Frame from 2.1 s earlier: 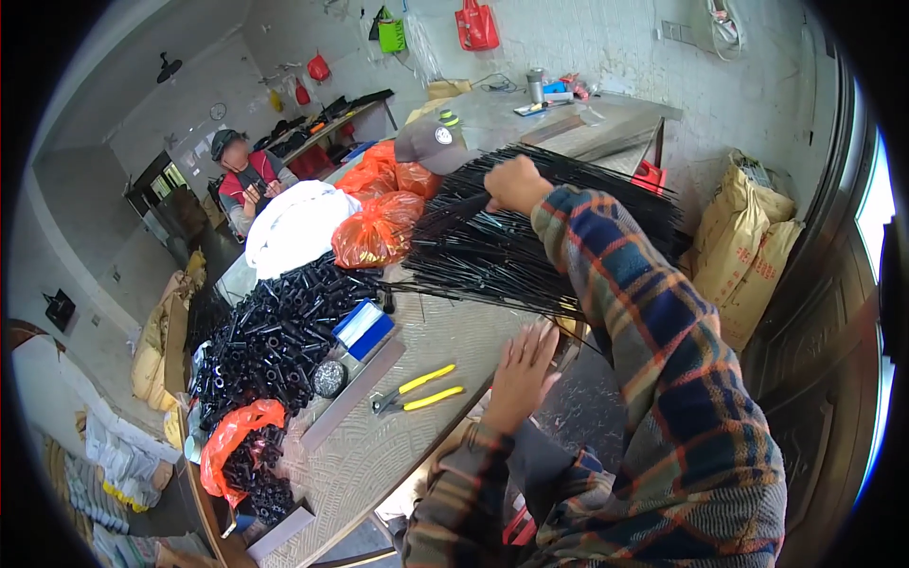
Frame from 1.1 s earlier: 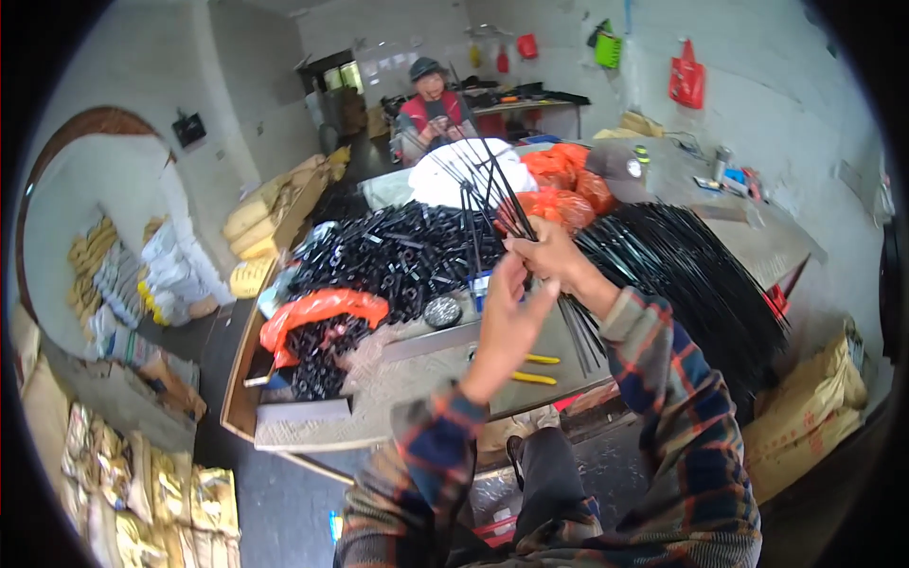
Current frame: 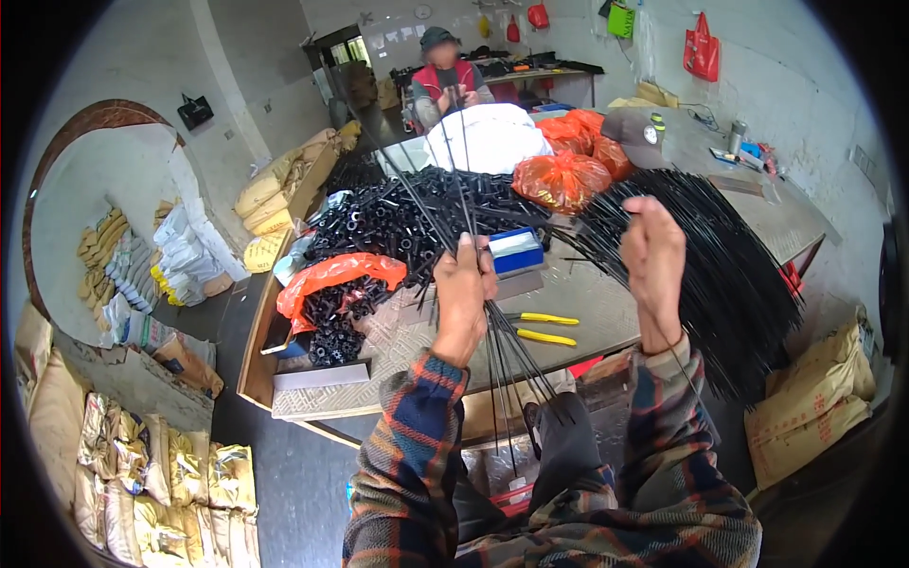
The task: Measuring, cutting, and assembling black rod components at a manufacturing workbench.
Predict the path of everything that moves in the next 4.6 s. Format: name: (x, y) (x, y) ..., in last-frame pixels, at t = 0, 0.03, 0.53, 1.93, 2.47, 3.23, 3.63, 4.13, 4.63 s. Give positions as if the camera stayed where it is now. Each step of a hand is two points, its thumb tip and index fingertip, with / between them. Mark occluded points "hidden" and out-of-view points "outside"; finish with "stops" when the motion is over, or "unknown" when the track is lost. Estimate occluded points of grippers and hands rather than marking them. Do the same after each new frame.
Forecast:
bundle of thin black rods: (472, 277) (471, 277) (460, 272) (486, 279) (483, 283) (478, 277) (472, 293) (457, 292) (475, 289)
left hand: (467, 236)/(485, 246) (464, 235)/(484, 246) (448, 230)/(468, 240) (482, 240)/(497, 232) (475, 239)/(498, 235) (484, 260)/(496, 251) (483, 275)/(497, 276) (468, 274)/(481, 265) (481, 276)/(501, 259)
right hand: (651, 206)/(624, 206) (633, 206)/(607, 208) (576, 246)/(563, 218) (515, 246)/(516, 261) (563, 210)/(564, 202) (505, 328)/(504, 318) (503, 302)/(503, 313) (556, 252)/(550, 262) (501, 322)/(510, 329)

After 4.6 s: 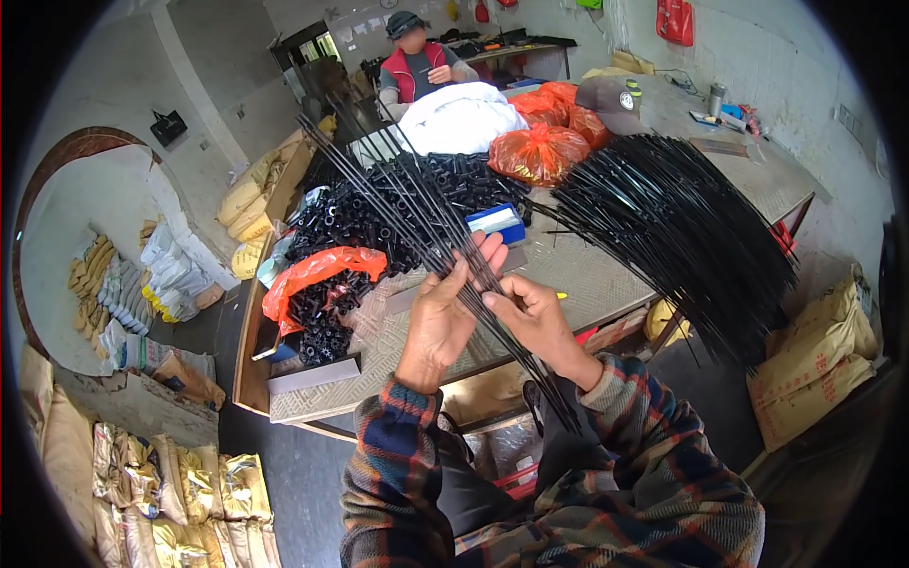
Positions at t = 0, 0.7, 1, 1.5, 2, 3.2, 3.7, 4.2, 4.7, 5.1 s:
bundle of thin black rods: (457, 270) (464, 280) (455, 282) (433, 273) (425, 280) (414, 360) (422, 339) (393, 310) (445, 360) (457, 358)
single thin black rod: hidden hidden (547, 317) (609, 256) (615, 290) stops
left hand: (461, 256)/(482, 236) (460, 253)/(473, 236) (463, 251)/(464, 238) (457, 263)/(446, 231) (455, 267)/(439, 233) (406, 332)/(406, 299) (398, 302)/(398, 283) (451, 348)/(455, 331) (412, 319)/(422, 285) (484, 388)/(472, 332)
right hand: (487, 301)/(498, 309) (498, 296)/(496, 297) (505, 244)/(506, 258) (615, 264)/(621, 265) (643, 468)/(650, 466) (457, 421)/(436, 423) (440, 375)/(430, 395) (468, 379)/(449, 388) (472, 414)/(461, 417) (480, 402)/(473, 393)

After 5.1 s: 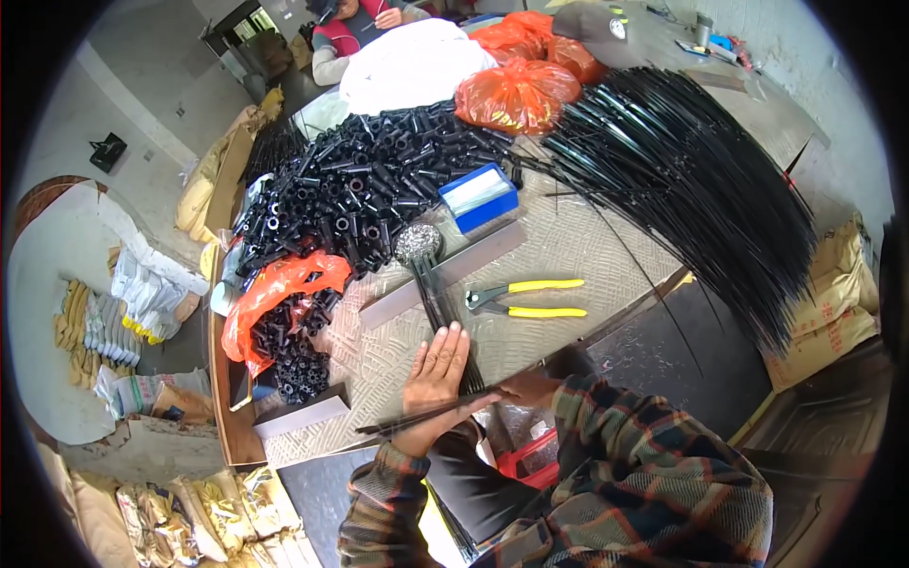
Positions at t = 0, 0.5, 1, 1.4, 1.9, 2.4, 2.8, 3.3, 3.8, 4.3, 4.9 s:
bundle of thin black rods: (457, 362) (455, 349) (461, 349) (459, 345) (454, 350) (458, 364) (459, 365) (459, 366) (459, 366) (462, 368) (468, 382)
left hand: (497, 403)/(473, 339) (475, 382)/(475, 340) (496, 392)/(480, 342) (487, 388)/(478, 341) (468, 386)/(468, 340) (458, 381)/(461, 337) (453, 380)/(460, 337) (458, 381)/(458, 340) (486, 396)/(456, 340) (468, 382)/(461, 338) (478, 408)/(469, 357)
right hand: (491, 401)/(481, 389) (493, 312)/(496, 318) (394, 212)/(409, 237) (454, 187)/(459, 188) (478, 177)/(479, 180) (446, 252)/(446, 254) (454, 248)/(448, 253) (448, 248)/(446, 253) (440, 249)/(434, 256) (454, 243)/(448, 241) (481, 185)/(484, 186)

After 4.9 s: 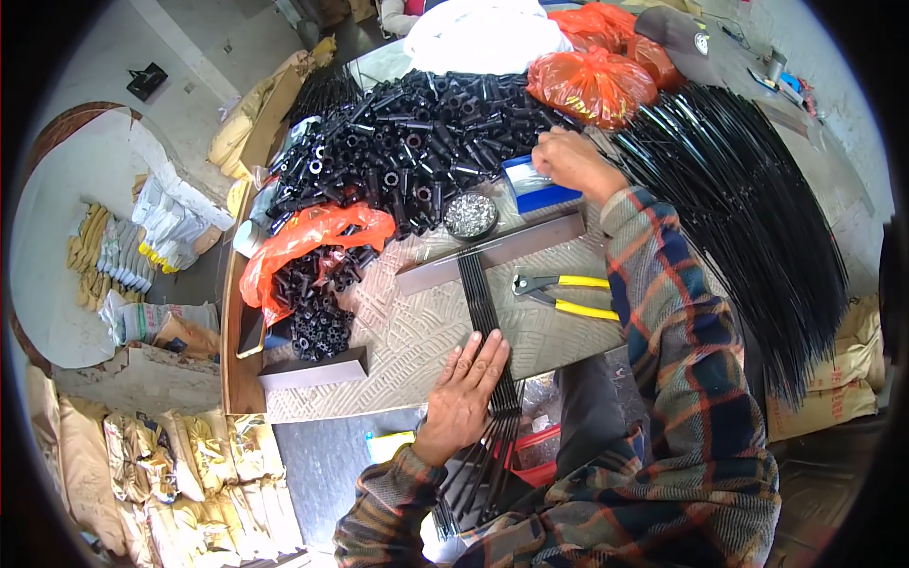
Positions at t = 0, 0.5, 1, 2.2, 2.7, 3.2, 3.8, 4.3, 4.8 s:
bundle of thin black rods: (496, 369) (492, 368) (494, 372) (493, 373) (497, 366) (492, 338) (485, 358) (500, 390) (501, 378)
left hand: (501, 397)/(503, 344) (487, 391)/(495, 341) (495, 392)/(496, 342) (520, 405)/(497, 343) (525, 394)/(503, 332) (508, 375)/(504, 330) (527, 407)/(500, 328) (508, 405)/(517, 370) (505, 396)/(510, 361)
right hand: (542, 168)/(544, 169) (499, 237)/(490, 238) (503, 238)/(495, 240) (479, 236)/(472, 229) (491, 230)/(494, 227) (548, 172)/(550, 173) (601, 306)/(590, 296) (582, 380)/(543, 385) (574, 382)/(538, 386)

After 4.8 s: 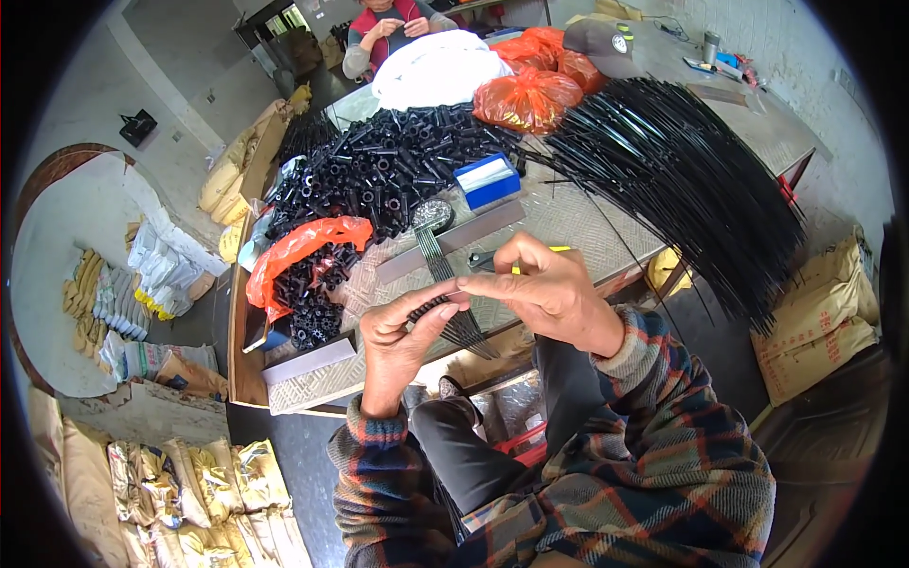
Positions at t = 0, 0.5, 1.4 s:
bundle of thin black rods: (449, 295) (450, 300) (585, 421)
left hand: (455, 311)/(453, 280) (467, 331)/(462, 293) (540, 382)/(529, 360)
right hand: (504, 290)/(466, 278) (503, 306)/(473, 294) (788, 473)/(780, 462)

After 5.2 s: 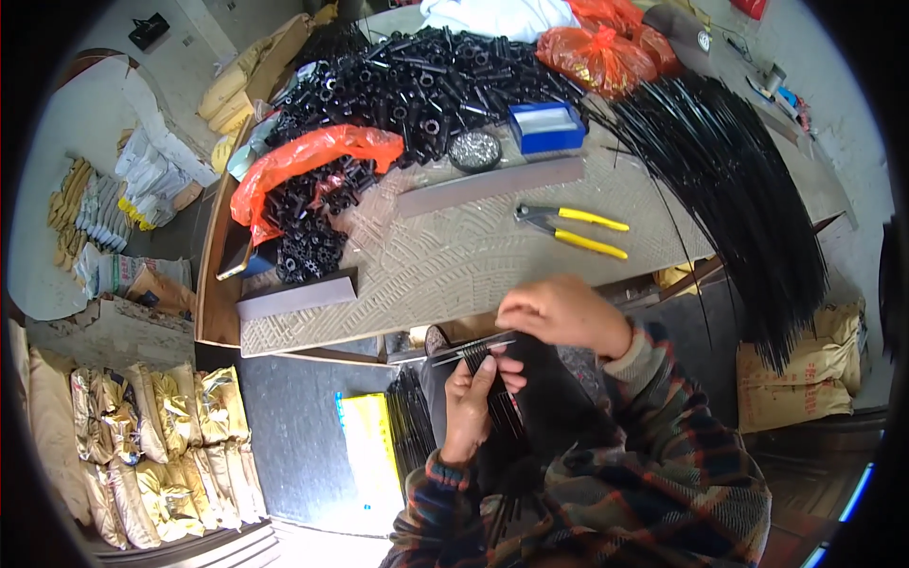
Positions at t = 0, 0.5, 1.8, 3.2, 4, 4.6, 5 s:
bundle of thin black rods: (500, 412) (499, 418) (517, 452) (544, 479) (541, 475) (528, 468) (526, 470)
thin silver wire: (472, 345) (466, 346) (485, 347) (528, 379) (522, 373) (498, 370) (506, 373)
thin silver wire: (474, 352) (469, 354) (488, 354) (530, 387) (524, 379) (501, 376) (508, 380)
short black plastic hub: hidden hidden (466, 322) (494, 368) (492, 384) (470, 376) (469, 381)
black plastic sleeve: hidden hidden (491, 287) (504, 328) (499, 342) (556, 369) (531, 388)
left hand: (485, 361)/(498, 352) (485, 360)/(496, 354) (468, 365)/(487, 364) (510, 406)/(492, 383) (506, 400)/(486, 382) (488, 400)/(463, 382) (490, 403)/(463, 386)
right hand: (497, 312)/(502, 305) (444, 139)/(444, 140) (462, 309)/(455, 308) (482, 365)/(486, 356) (480, 377)/(487, 359) (521, 372)/(514, 369) (498, 404)/(500, 387)

